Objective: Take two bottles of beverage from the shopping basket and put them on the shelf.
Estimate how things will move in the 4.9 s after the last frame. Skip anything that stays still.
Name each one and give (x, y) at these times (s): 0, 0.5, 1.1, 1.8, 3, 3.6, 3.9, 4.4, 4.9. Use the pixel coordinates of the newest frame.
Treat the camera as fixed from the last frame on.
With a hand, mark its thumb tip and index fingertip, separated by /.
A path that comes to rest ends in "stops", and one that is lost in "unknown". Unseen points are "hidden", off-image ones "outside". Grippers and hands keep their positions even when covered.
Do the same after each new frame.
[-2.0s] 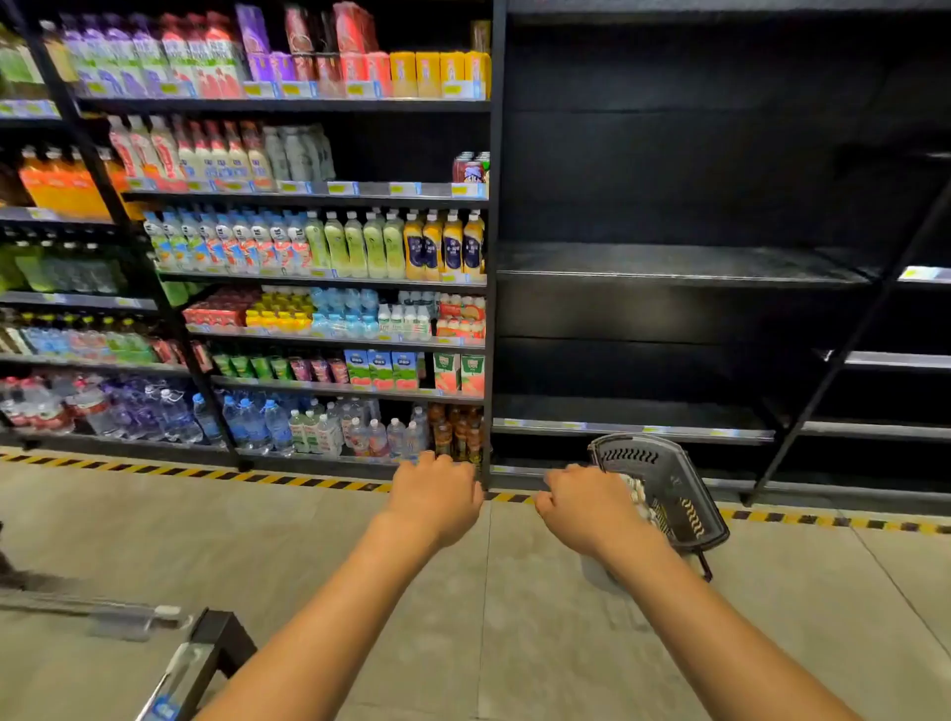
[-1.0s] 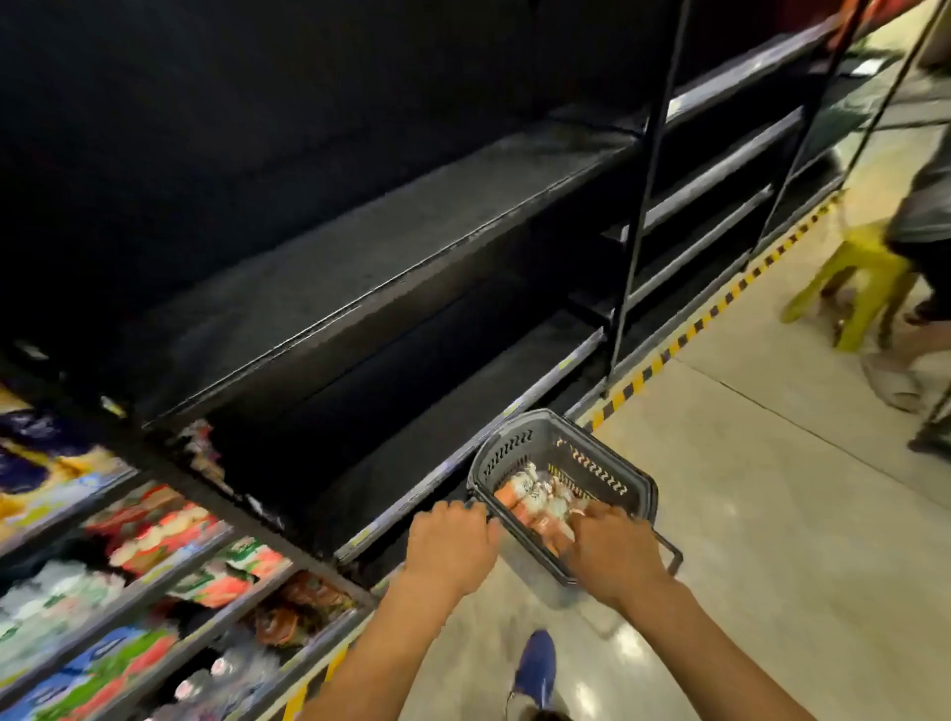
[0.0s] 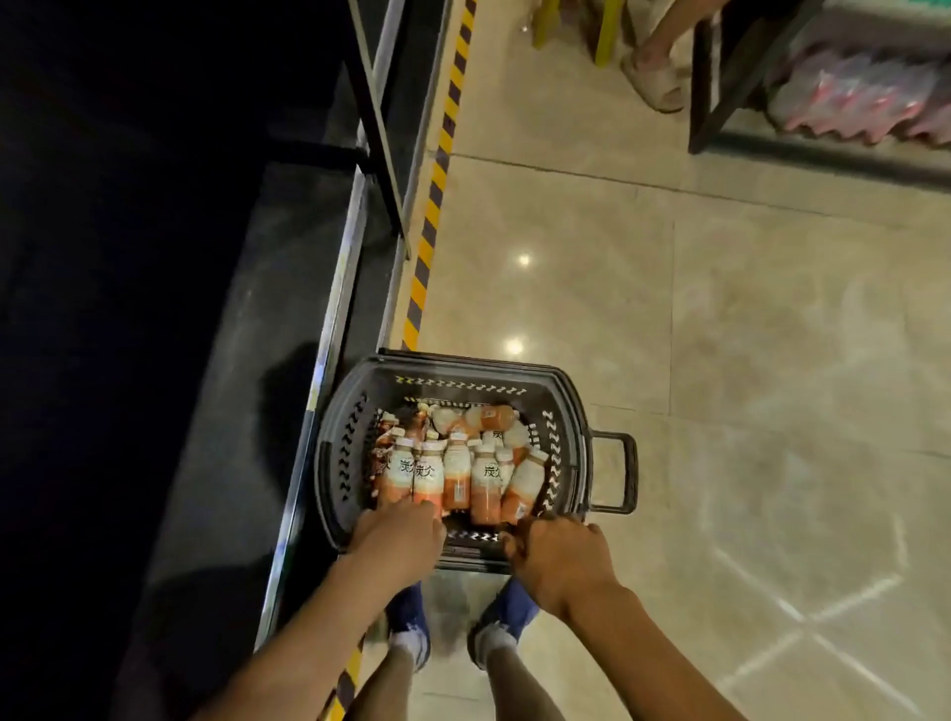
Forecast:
white and orange latte bottle: (397, 473) (399, 470) (401, 472) (411, 359) hidden hidden hidden hidden hidden
white and orange latte bottle: (486, 486) (479, 478) (476, 485) (640, 350) hidden hidden hidden hidden hidden
left hand: (439, 511)/(433, 517) (410, 481)/(386, 468) (421, 470)/(407, 473) (470, 362)/(438, 340) unknown
right hand: (504, 532)/(521, 537) (472, 489)/(489, 483) (456, 468)/(480, 479) (578, 316)/(617, 292) unknown

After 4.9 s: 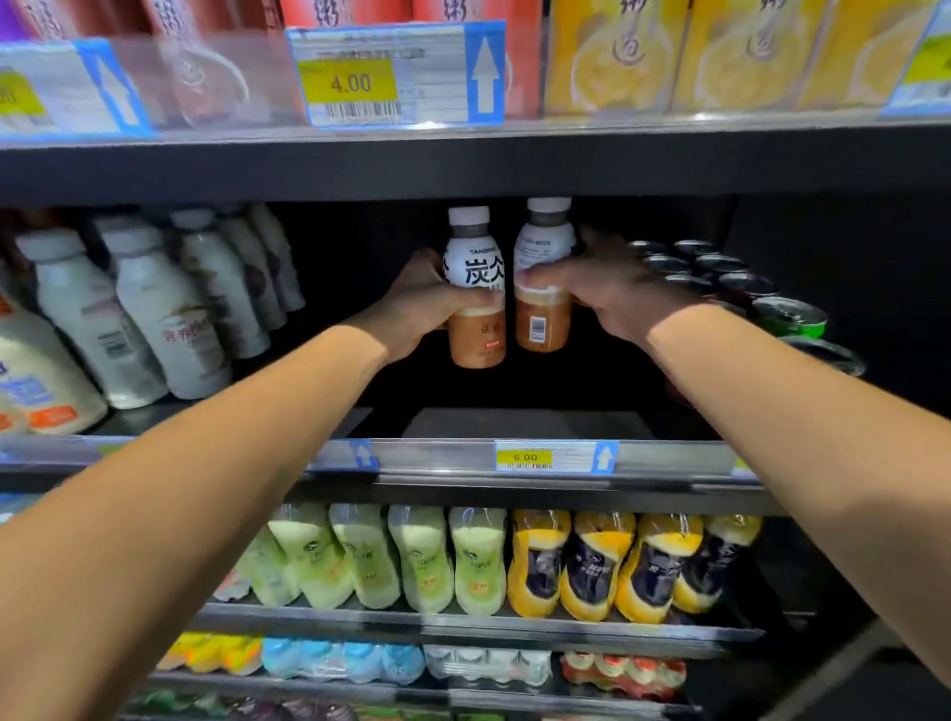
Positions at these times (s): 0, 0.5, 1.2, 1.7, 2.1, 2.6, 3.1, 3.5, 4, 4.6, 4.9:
white and orange latte bottle: (475, 290) (461, 269) (469, 253) (470, 262) stops
white and orange latte bottle: (545, 277) (527, 270) (515, 253) (515, 261) stops
left hand: (500, 305)/(487, 288) (480, 281)/(454, 257) (474, 268)/(455, 265) (477, 267)/(459, 268) (513, 307)/(503, 301) (737, 443)/(690, 449) unknown
right hand: (516, 287)/(537, 249) (498, 279)/(541, 260) (508, 287)/(538, 261) (508, 286)/(541, 262) (532, 299)/(548, 294) (804, 464)/(820, 487) unknown

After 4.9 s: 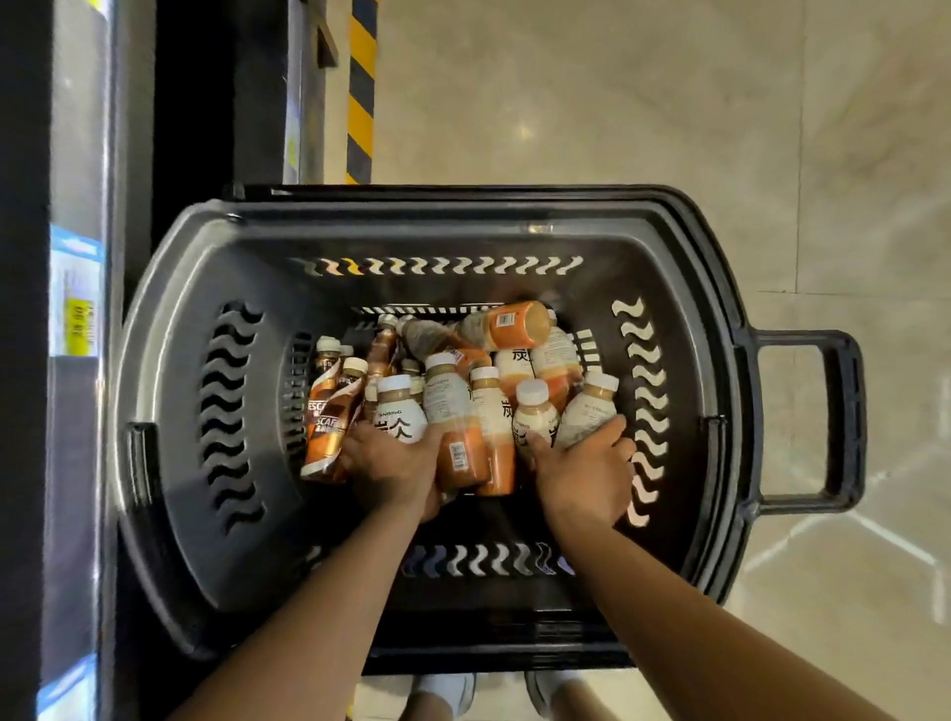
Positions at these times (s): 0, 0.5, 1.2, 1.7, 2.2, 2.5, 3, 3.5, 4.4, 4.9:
white and orange latte bottle: (403, 437) (417, 472) hidden hidden hidden hidden hidden hidden hidden hidden
white and orange latte bottle: (582, 431) (558, 460) hidden hidden hidden hidden hidden hidden hidden hidden
left hand: (446, 420)/(371, 425) (442, 433)/(412, 434) unknown
right hand: (532, 430)/(627, 419) (524, 446)/(583, 431) unknown

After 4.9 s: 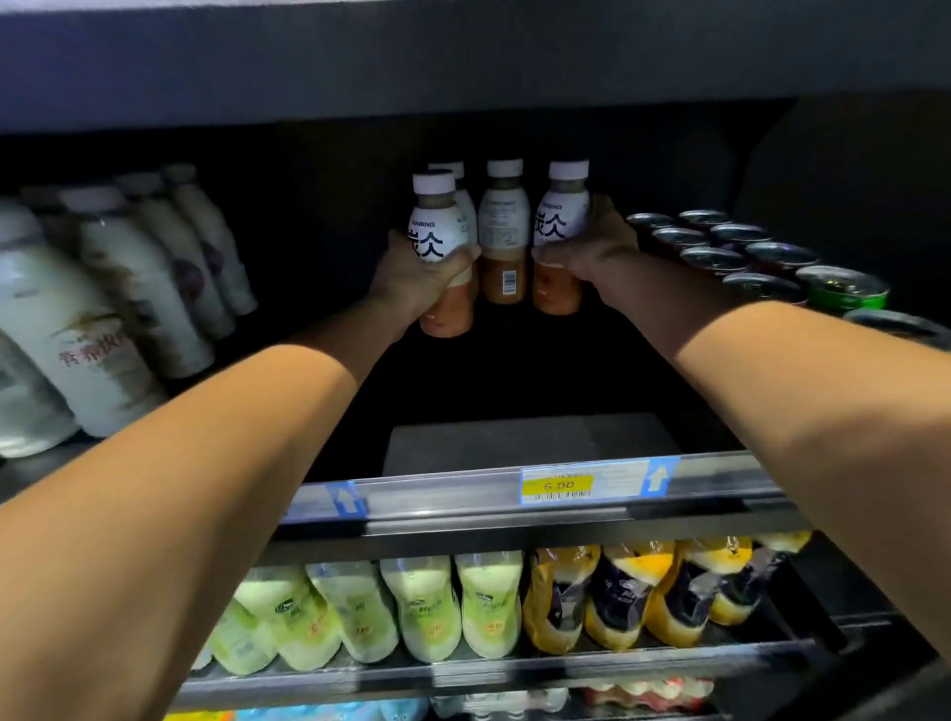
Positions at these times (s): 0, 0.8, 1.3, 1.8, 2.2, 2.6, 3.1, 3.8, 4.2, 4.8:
left hand: (484, 242)/(431, 239) (480, 240)/(450, 247) (490, 229)/(439, 245) (471, 298)/(413, 292) (633, 451)/(597, 458) outside outside outside outside outside
right hand: (529, 252)/(577, 212) (534, 244)/(571, 223) (536, 257)/(565, 262) (523, 321)/(534, 336) (734, 497)/(721, 482) outside outside outside outside outside

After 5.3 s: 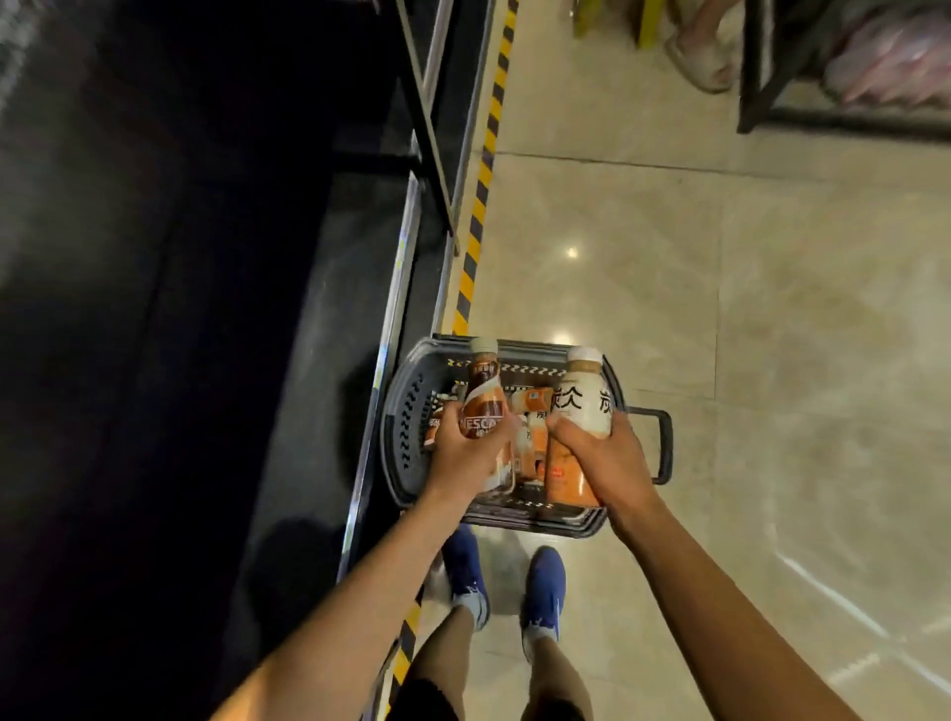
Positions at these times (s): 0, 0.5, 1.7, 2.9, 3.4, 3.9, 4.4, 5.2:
white and orange latte bottle: (578, 428) (647, 700) hidden hidden hidden hidden hidden hidden
right hand: (544, 417)/(569, 406) (452, 672)/(578, 426) unknown

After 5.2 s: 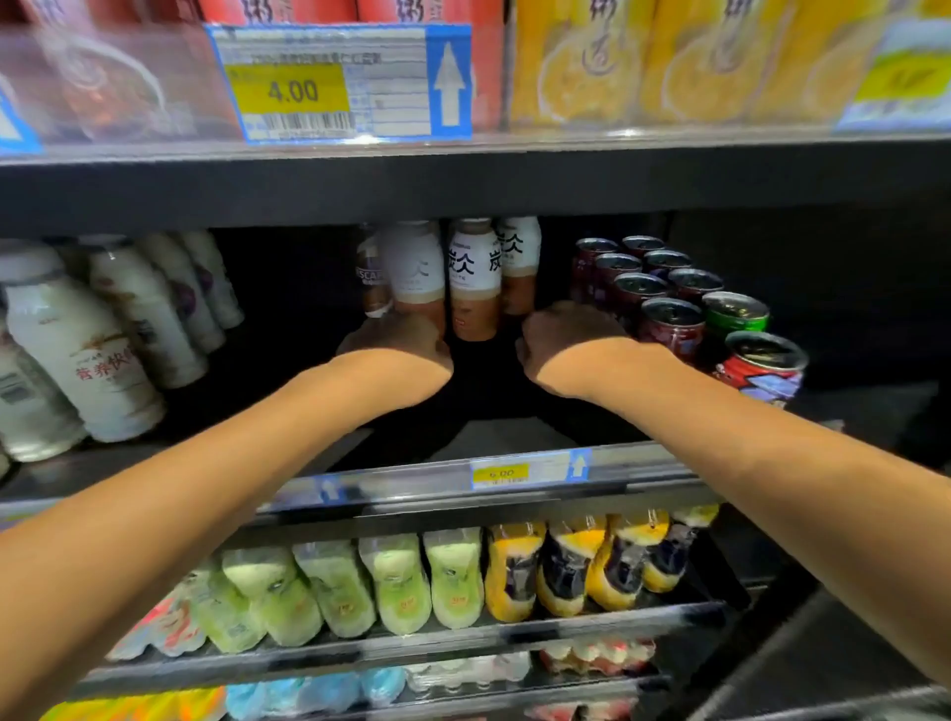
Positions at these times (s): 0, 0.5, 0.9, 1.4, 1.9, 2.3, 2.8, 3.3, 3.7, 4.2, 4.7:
left hand: (439, 349)/(427, 358) (882, 567)/(831, 561) outside outside outside outside outside outside outside outside outside
right hand: (526, 340)/(535, 327) (922, 588)/(943, 603) outside outside outside outside outside outside outside outside outside

